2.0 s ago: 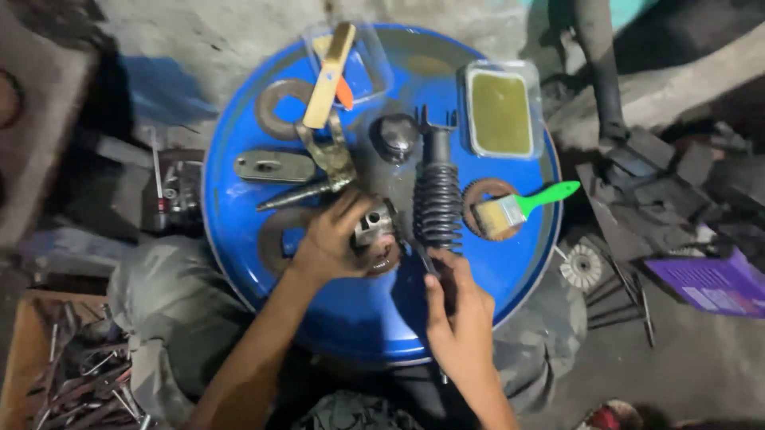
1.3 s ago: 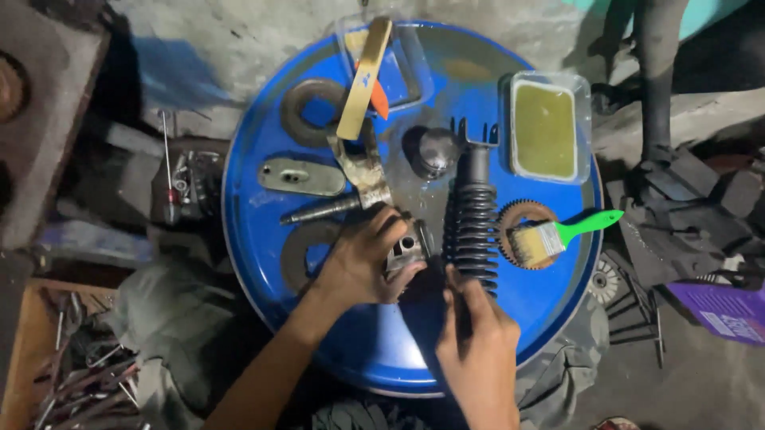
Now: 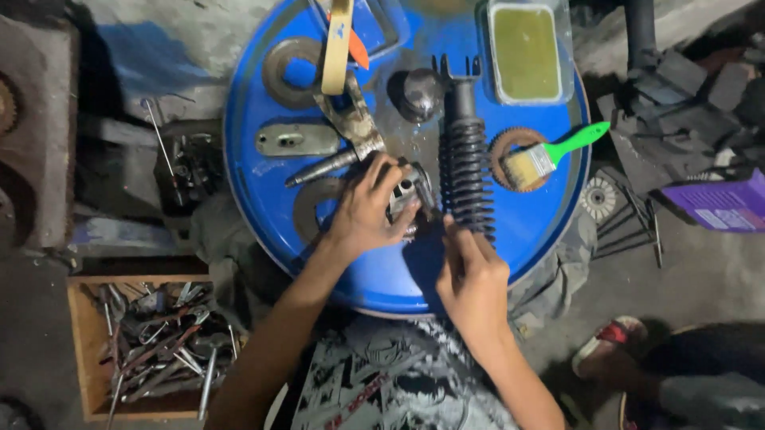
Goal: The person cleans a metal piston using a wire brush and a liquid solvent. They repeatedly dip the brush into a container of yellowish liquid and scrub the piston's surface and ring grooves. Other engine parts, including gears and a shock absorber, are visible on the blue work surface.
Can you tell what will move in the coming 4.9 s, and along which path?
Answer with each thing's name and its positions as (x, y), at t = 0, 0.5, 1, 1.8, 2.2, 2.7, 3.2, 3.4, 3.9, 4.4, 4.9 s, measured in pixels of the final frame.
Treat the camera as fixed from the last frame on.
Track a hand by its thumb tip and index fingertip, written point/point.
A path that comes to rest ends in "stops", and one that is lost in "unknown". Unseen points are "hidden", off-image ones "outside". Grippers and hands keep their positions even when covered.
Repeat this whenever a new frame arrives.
silver metal piston: (405, 191) (404, 194) (401, 187) (400, 190) (399, 189) (402, 187) (403, 186) (403, 186) (403, 187) (407, 185) (368, 162)
black wire brush: (442, 220) (436, 201) (438, 217) (432, 200) (428, 187) (442, 214) (436, 214) (432, 203) (437, 209) (445, 204) (555, 92)
left hand: (413, 202)/(409, 176) (415, 204)/(407, 184) (413, 198)/(409, 170) (413, 199)/(403, 180) (413, 202)/(406, 176) (415, 196)/(402, 170) (412, 198)/(399, 164) (408, 201)/(396, 162) (414, 204)/(401, 163) (416, 202)/(407, 165) (399, 164)/(375, 134)
right hand: (452, 241)/(444, 228) (440, 219)/(431, 203) (448, 241)/(439, 224) (435, 213)/(428, 193) (433, 209)/(423, 193) (451, 242)/(444, 215) (448, 244)/(437, 211) (439, 221)/(428, 199) (444, 225)/(429, 211) (431, 210)/(432, 215) (557, 110)/(564, 107)

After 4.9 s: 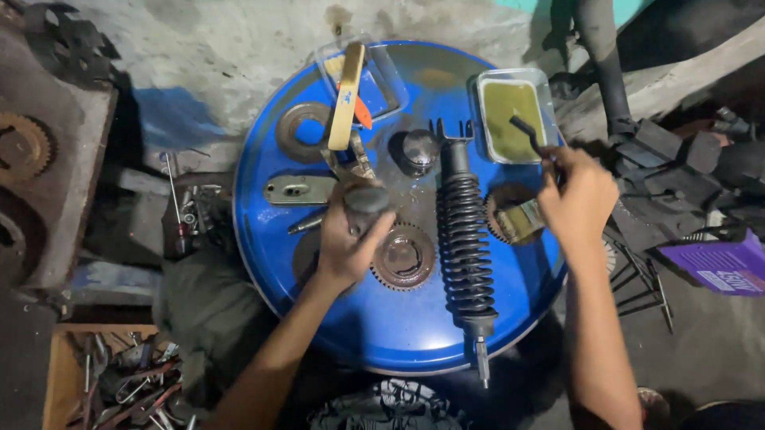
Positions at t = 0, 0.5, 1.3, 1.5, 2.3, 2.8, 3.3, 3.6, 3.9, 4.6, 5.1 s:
silver metal piston: (366, 208) (407, 200) (425, 214) (420, 213) (411, 222) (422, 216) (411, 223) (410, 219) (408, 220) (414, 223) (398, 213)
black wire brush: (540, 149) (548, 135) (541, 144) (538, 148) (483, 203) (468, 220) (456, 217) (450, 219) (448, 221) (450, 217) (502, 173)
left hand: (395, 210)/(373, 183) (423, 215)/(415, 173) (454, 250)/(424, 169) (451, 241)/(418, 174) (428, 211)/(414, 190) (436, 244)/(424, 178) (437, 232)/(415, 196) (435, 231)/(413, 195) (438, 222)/(409, 196) (432, 230)/(410, 201) (427, 218)/(396, 189)
right hand: (544, 165)/(550, 162) (576, 160)/(547, 135) (545, 152)/(542, 140) (553, 157)/(545, 146) (473, 205)/(494, 209) (453, 215)/(477, 231) (447, 216)/(479, 231) (436, 216)/(473, 227) (430, 219)/(467, 234) (436, 216)/(471, 228) (495, 163)/(528, 198)

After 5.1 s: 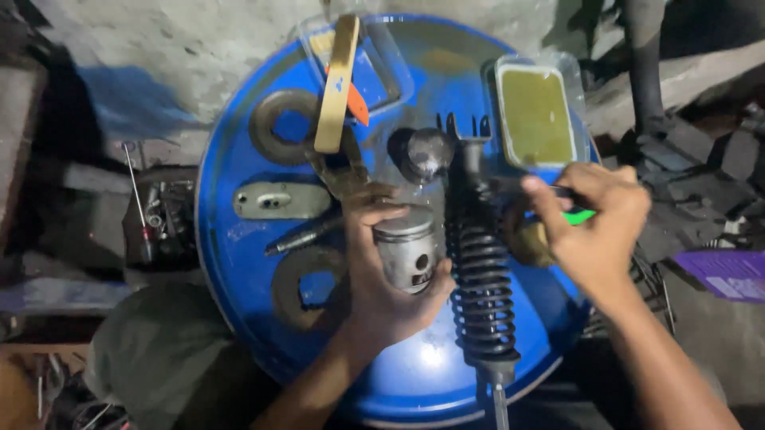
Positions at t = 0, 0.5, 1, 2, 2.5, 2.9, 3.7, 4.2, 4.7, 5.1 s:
silver metal piston: (406, 248) (411, 263) (426, 273) (431, 279) (437, 281) (430, 279) (431, 278) (428, 282) (425, 278) (431, 282)
black wire brush: (538, 189) (549, 205) (581, 247) (584, 257) (589, 256) (584, 253) (599, 250) (592, 240) (589, 235) (596, 252)
left hand: (447, 258)/(403, 215) (422, 309)/(438, 227) (427, 339)/(449, 239) (441, 336)/(459, 242) (446, 334)/(462, 248) (418, 235)/(459, 241) (433, 263)/(468, 237) (420, 236)/(466, 238) (421, 233)/(461, 231) (420, 243)/(467, 233)
right hand: (530, 175)/(573, 224) (508, 238)/(536, 243) (484, 259)/(493, 238) (480, 263)/(484, 248) (490, 258)/(491, 254) (488, 260)/(485, 245) (496, 255)/(499, 254) (493, 267)/(497, 259) (506, 255)/(487, 235) (495, 262)/(489, 246)

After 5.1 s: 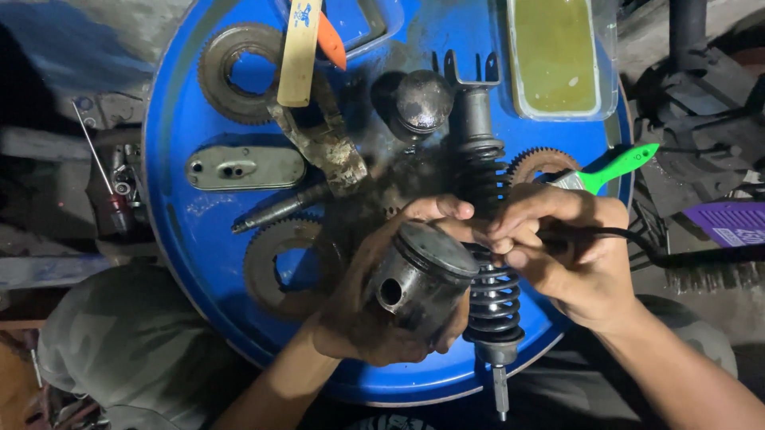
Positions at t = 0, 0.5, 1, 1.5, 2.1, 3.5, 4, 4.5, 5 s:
silver metal piston: (424, 278) (435, 287) (441, 288) (431, 282) (434, 281) (422, 275) (421, 259) (409, 247) (406, 239)
black wire brush: (641, 242) (639, 245) (642, 237) (636, 242) (619, 256) (578, 258) (582, 220) (568, 50) (510, 201)
left hand: (410, 232)/(470, 214) (461, 353)/(475, 228) (466, 360)/(486, 228) (453, 353)/(475, 226) (442, 357)/(471, 220) (443, 331)/(448, 245) (453, 309)/(447, 218) (419, 287)/(441, 192) (419, 275)/(433, 186)
right hand: (505, 251)/(497, 231) (509, 248)/(499, 231) (512, 242)/(501, 235) (500, 245)/(495, 233) (485, 262)/(486, 250) (466, 259)/(466, 252) (492, 211)/(484, 213) (573, 86)/(582, 93) (488, 202)/(464, 169)

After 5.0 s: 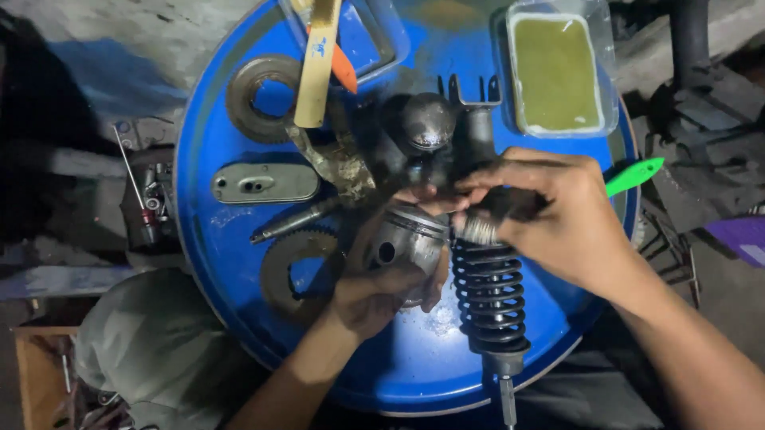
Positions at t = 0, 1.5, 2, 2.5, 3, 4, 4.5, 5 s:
silver metal piston: (409, 245) (414, 245) (415, 246) (428, 258) (412, 251) (412, 257) (413, 256) (410, 242)
black wire brush: (508, 211) (553, 198) (552, 201) (564, 192) (554, 273) (539, 288) (534, 286) (505, 249)
left hand: (419, 277)/(435, 197) (446, 288)/(435, 205) (453, 282)/(438, 211) (460, 287)/(443, 206) (442, 299)/(437, 203) (445, 293)/(436, 205) (452, 286)/(443, 209) (443, 274)/(427, 206)
right hand: (488, 213)/(464, 182) (458, 215)/(460, 200) (455, 217)/(458, 204) (477, 221)/(472, 210) (465, 211)/(473, 212) (461, 220)/(470, 210) (455, 220)/(470, 212) (454, 200)/(473, 208)

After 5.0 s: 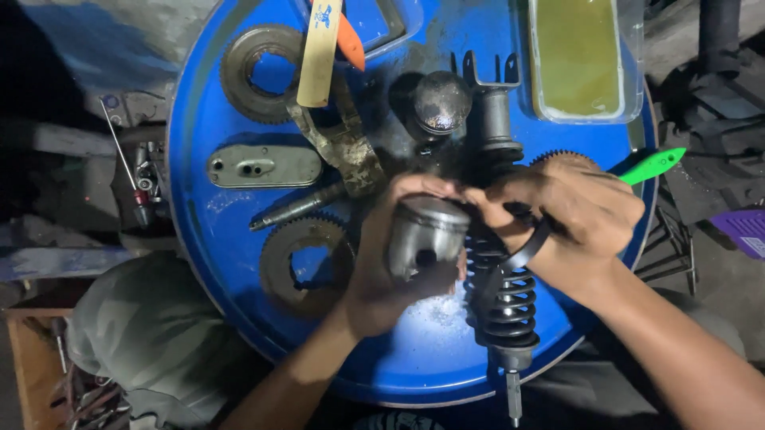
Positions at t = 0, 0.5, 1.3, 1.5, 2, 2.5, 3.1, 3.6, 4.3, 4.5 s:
silver metal piston: (427, 239) (428, 238) (414, 239) (422, 241) (439, 255) (438, 266) (438, 268) (443, 270) (435, 266) (433, 273)
black wire brush: (530, 248) (539, 177) (514, 273) (501, 247) (508, 295) (514, 280) (532, 259) (509, 280) (523, 257) (537, 257)
left hand: (463, 274)/(445, 199) (463, 298)/(443, 190) (382, 184)/(443, 192) (384, 185)/(447, 181) (417, 189)/(469, 222) (457, 240)/(478, 228) (453, 237)/(475, 232) (458, 230)/(483, 228) (444, 235)/(466, 232) (448, 241)/(474, 238)
right hand: (475, 193)/(494, 202) (522, 196)/(515, 166) (534, 245)/(531, 257) (528, 227)/(529, 245) (541, 241)/(550, 263) (471, 290)/(544, 257) (514, 244)/(565, 253) (481, 270)/(548, 270) (513, 244)/(554, 247) (535, 238)/(584, 258)

